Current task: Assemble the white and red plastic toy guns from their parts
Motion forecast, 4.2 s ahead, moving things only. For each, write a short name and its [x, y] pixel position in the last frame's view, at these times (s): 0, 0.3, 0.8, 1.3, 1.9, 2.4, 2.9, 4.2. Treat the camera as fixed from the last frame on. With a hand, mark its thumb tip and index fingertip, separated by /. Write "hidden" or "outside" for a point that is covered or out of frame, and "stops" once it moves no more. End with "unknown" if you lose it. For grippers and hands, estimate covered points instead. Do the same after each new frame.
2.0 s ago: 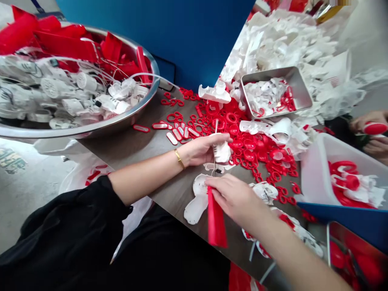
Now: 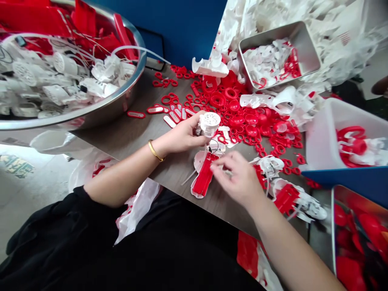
red rectangular battery compartment: [204, 175] [204, 175] [204, 175] [204, 175] [204, 175] [220, 201] [215, 208] [191, 194]
white motor mechanism with round nozzle: [209, 125] [208, 136] [205, 128] [228, 143] [227, 150] [233, 154] [245, 172] [221, 175]
white toy gun half shell: [201, 162] [201, 162] [201, 162] [201, 162] [201, 162] [214, 188] [224, 193] [208, 182]
left hand: [212, 143]/[214, 126] [210, 150]/[213, 138] [211, 143]/[211, 125] [226, 156]/[227, 142] [228, 159]/[227, 142] [229, 162]/[230, 145] [237, 180]/[242, 164] [208, 189]/[209, 162]
right hand: [213, 164]/[210, 162] [213, 144]/[208, 143] [219, 143]/[217, 141] [229, 158]/[225, 156] [223, 162]/[223, 161] [229, 177]/[228, 173] [230, 189]/[229, 186] [223, 181]/[221, 161]

